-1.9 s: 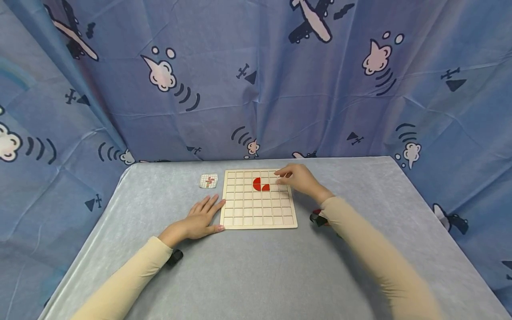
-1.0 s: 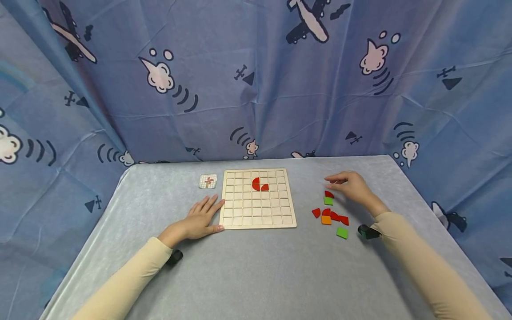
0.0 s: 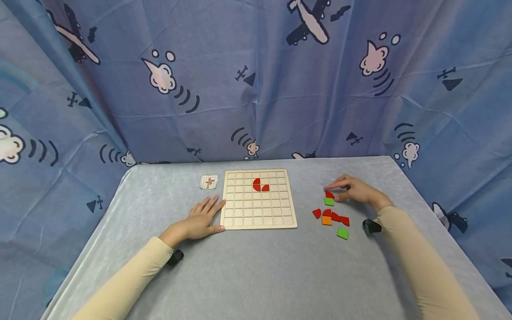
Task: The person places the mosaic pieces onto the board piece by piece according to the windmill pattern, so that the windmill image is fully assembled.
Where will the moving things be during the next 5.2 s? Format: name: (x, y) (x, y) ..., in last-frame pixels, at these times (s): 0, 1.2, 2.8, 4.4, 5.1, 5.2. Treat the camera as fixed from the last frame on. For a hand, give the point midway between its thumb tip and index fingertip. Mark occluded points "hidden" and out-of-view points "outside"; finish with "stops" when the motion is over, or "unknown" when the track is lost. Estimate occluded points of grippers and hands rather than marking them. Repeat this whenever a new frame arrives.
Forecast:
red quarter-circle mosaic piece: (330, 195) (330, 194) (314, 190) (274, 187) stops
right hand: (337, 193) (336, 193) (322, 188) (282, 185) stops

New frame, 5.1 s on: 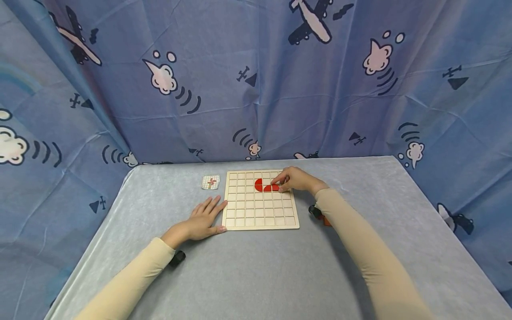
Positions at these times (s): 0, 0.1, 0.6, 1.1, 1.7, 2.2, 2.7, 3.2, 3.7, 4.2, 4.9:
right hand: (283, 187) (283, 187) (283, 187) (283, 188) (283, 187) (283, 188) (284, 184) (298, 176) (319, 186) (333, 199) (330, 210)

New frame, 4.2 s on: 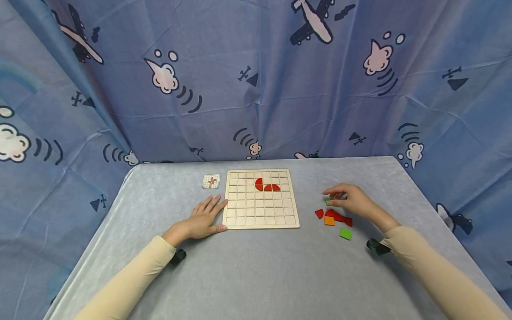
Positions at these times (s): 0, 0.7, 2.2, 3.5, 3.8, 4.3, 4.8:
red quarter-circle mosaic piece: (319, 213) (319, 213) (319, 212) (319, 213) (319, 213) (317, 210) (301, 203)
right hand: (333, 199) (330, 209) (326, 213) (326, 212) (327, 213) (325, 210) (310, 203)

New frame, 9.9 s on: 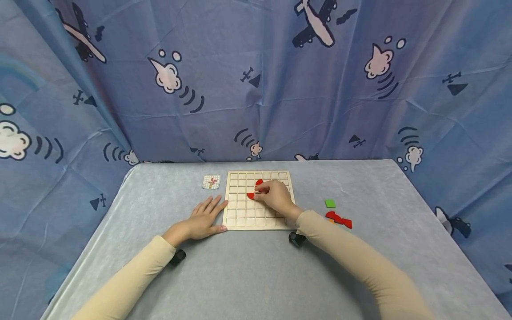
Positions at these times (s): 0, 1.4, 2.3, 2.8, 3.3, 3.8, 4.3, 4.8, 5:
right hand: (263, 193) (341, 210) (346, 215) (349, 215) (357, 219) stops

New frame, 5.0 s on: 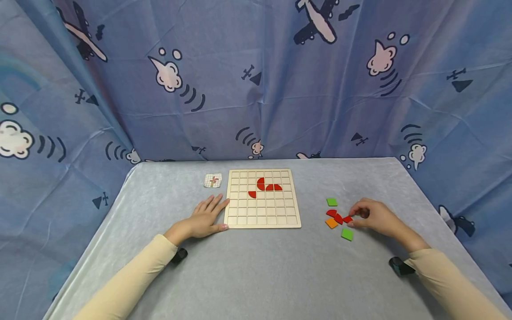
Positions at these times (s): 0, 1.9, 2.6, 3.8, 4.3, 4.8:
red quarter-circle mosaic piece: (347, 220) (318, 205) (282, 193) (260, 193) stops
right hand: (357, 220) (325, 204) (289, 192) (267, 194) stops

